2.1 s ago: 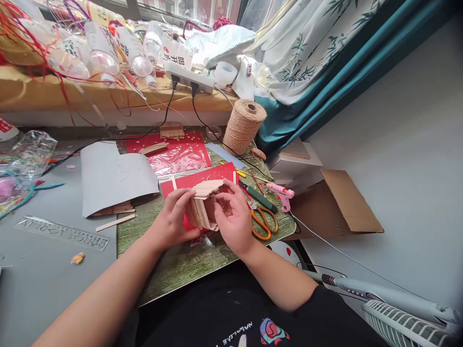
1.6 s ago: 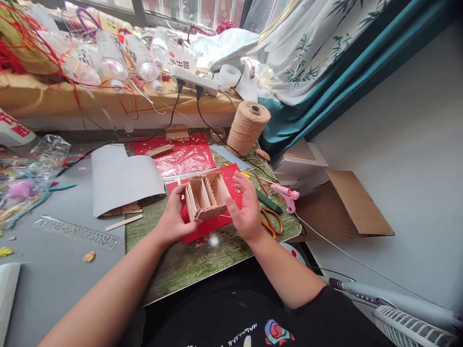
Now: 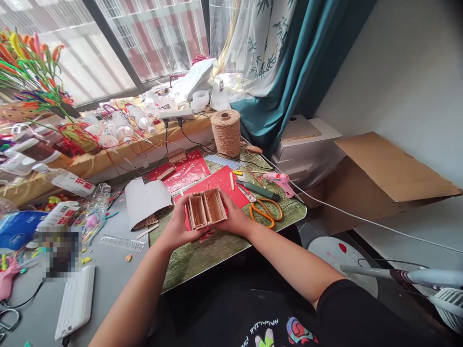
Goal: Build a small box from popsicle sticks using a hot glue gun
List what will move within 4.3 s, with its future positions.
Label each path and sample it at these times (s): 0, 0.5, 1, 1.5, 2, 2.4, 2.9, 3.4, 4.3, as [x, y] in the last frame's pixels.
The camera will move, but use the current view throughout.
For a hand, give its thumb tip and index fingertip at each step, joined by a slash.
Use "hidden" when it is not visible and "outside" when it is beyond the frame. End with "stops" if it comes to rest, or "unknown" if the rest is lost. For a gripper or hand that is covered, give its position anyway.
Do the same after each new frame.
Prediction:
popsicle stick box: [207, 209] [208, 214] [205, 210] [202, 202] [207, 204] [200, 201] [205, 201] [194, 201] [206, 206]
left hand: [206, 230]/[193, 195] [215, 236]/[195, 198] [201, 217]/[197, 198] [195, 209]/[201, 202] [188, 205]/[209, 202] [194, 206]/[203, 201] [207, 208]/[204, 203] [181, 205]/[197, 204] [192, 209]/[206, 231]
right hand: [210, 229]/[218, 188] [212, 234]/[220, 189] [215, 224]/[215, 193] [218, 209]/[216, 195] [216, 213]/[217, 195] [212, 220]/[219, 191] [219, 217]/[213, 215] [220, 209]/[214, 211] [214, 217]/[215, 196]

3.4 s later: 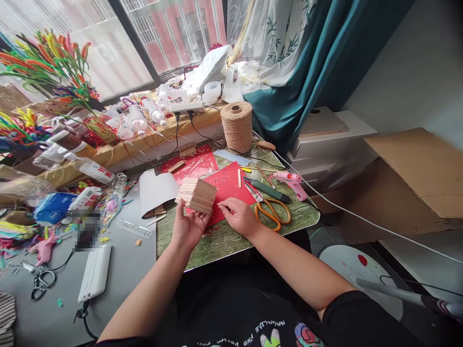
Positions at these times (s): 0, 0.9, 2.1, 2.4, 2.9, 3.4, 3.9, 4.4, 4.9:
popsicle stick box: [197, 196] [209, 202] [200, 206] [200, 206] [186, 200] [174, 197] [186, 198] [188, 199] [192, 199]
left hand: [184, 199]/[200, 199] [193, 204]/[206, 226] [201, 223]/[196, 198] [203, 222]/[185, 190] [193, 215]/[163, 192] [150, 198]/[167, 192] [185, 206]/[166, 191] [196, 214]/[167, 191] [174, 212]/[160, 192]
right hand: [221, 206]/[216, 208] [214, 214]/[218, 193] [210, 223]/[215, 205] [210, 222]/[214, 207] [213, 213]/[215, 205] [215, 213]/[213, 209] [216, 214]/[214, 212] [216, 213]/[214, 212] [217, 211]/[215, 210]

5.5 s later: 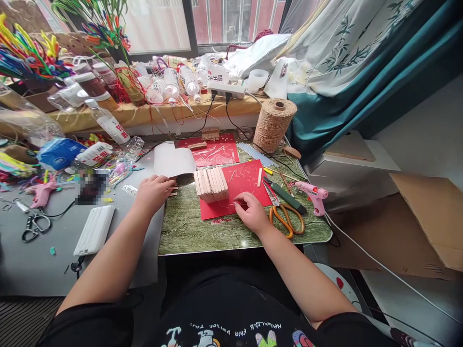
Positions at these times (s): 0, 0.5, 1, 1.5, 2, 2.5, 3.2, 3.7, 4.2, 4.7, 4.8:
wooden popsicle stick: hidden hidden hidden hidden [227, 215] [244, 210] [232, 195] [207, 187] stops
small bunch of popsicle sticks: hidden [170, 189] [163, 180] [223, 218] [223, 223] [220, 226] stops
left hand: [172, 188]/[175, 185] [169, 186]/[172, 185] [171, 179]/[170, 177] [223, 207]/[221, 206] [224, 210]/[222, 211] [220, 215]/[220, 214] [211, 198]/[194, 165] [205, 203]/[195, 168] [206, 203]/[197, 169] stops
right hand: [236, 204]/[233, 202] [236, 204]/[233, 204] [236, 204]/[233, 203] [223, 216]/[222, 211] [223, 217]/[227, 218] [240, 217]/[244, 199] [227, 213]/[228, 185] [209, 201]/[205, 180] [206, 201]/[203, 173] stops

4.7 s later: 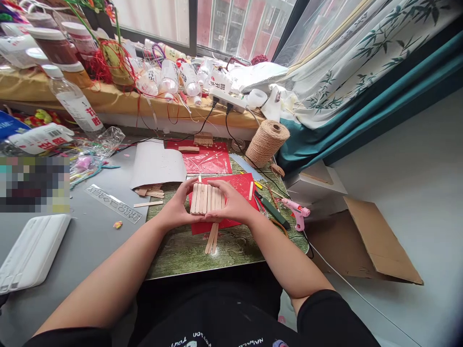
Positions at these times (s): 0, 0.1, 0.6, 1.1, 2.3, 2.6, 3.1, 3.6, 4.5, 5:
pink hot glue gun: [297, 210] [297, 210] [297, 210] [297, 210] [297, 210] [297, 210] [298, 209] [316, 214] [264, 199] [283, 205]
wooden popsicle stick: [210, 200] [209, 200] [210, 200] hidden hidden hidden hidden hidden [181, 183] hidden
wooden popsicle stick: [212, 238] [212, 238] [212, 238] [212, 242] [234, 215] stops
left hand: [203, 218]/[197, 180] [203, 218]/[197, 180] [205, 219]/[198, 180] [207, 220]/[200, 180] [205, 214]/[197, 179] [203, 212]/[197, 179] [205, 212]/[200, 177] [208, 211]/[213, 183] [174, 187]/[180, 187] [198, 212]/[190, 191]
right hand: [206, 219]/[206, 183] [206, 218]/[206, 184] [213, 211]/[218, 188] [204, 258]/[208, 235] [236, 222]/[234, 217] [289, 212]/[292, 204] [291, 214]/[295, 211] [309, 214]/[301, 208] [255, 206]/[247, 197] [275, 210]/[265, 201]

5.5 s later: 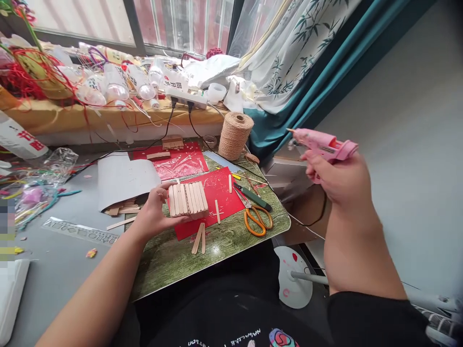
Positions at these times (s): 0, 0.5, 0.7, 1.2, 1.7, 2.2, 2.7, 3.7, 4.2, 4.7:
popsicle stick box: [187, 200] [176, 203] [175, 203] stops
pink hot glue gun: [326, 147] [199, 183] [194, 182] [191, 183] [189, 184] [188, 189] [187, 184] [190, 190] [191, 194] [191, 200]
left hand: [184, 216]/[167, 201] [173, 216]/[157, 201] stops
right hand: [301, 149]/[297, 136] [196, 192]/[190, 187] [190, 193]/[185, 187] [190, 192]/[183, 187] [190, 193]/[183, 188] [192, 201]/[184, 195] [190, 194]/[183, 189] [198, 201]/[194, 199] [202, 206]/[196, 206] [206, 212]/[190, 207]

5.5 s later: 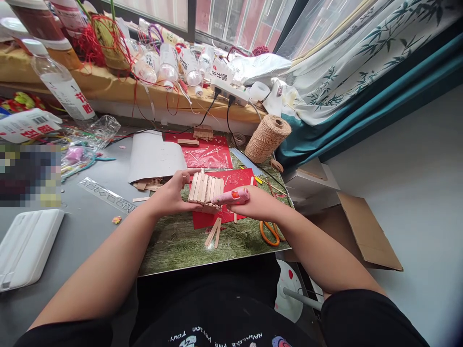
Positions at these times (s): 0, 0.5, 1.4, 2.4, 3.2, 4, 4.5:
popsicle stick box: [206, 192] [206, 192] [203, 191] [203, 191] [200, 191] [200, 192] [196, 193]
pink hot glue gun: [235, 197] [233, 186] [247, 196] hidden hidden hidden hidden
left hand: [200, 205]/[190, 185] [200, 206]/[190, 185] [172, 174]/[174, 181] [200, 209]/[212, 212] [200, 210]/[199, 171] [199, 205]/[201, 175] [199, 204]/[202, 177]
right hand: [232, 210]/[216, 201] [229, 197]/[221, 191] [249, 201]/[248, 198] [210, 220]/[212, 179] [204, 206]/[201, 176] [202, 202]/[199, 179] [205, 199]/[199, 190]

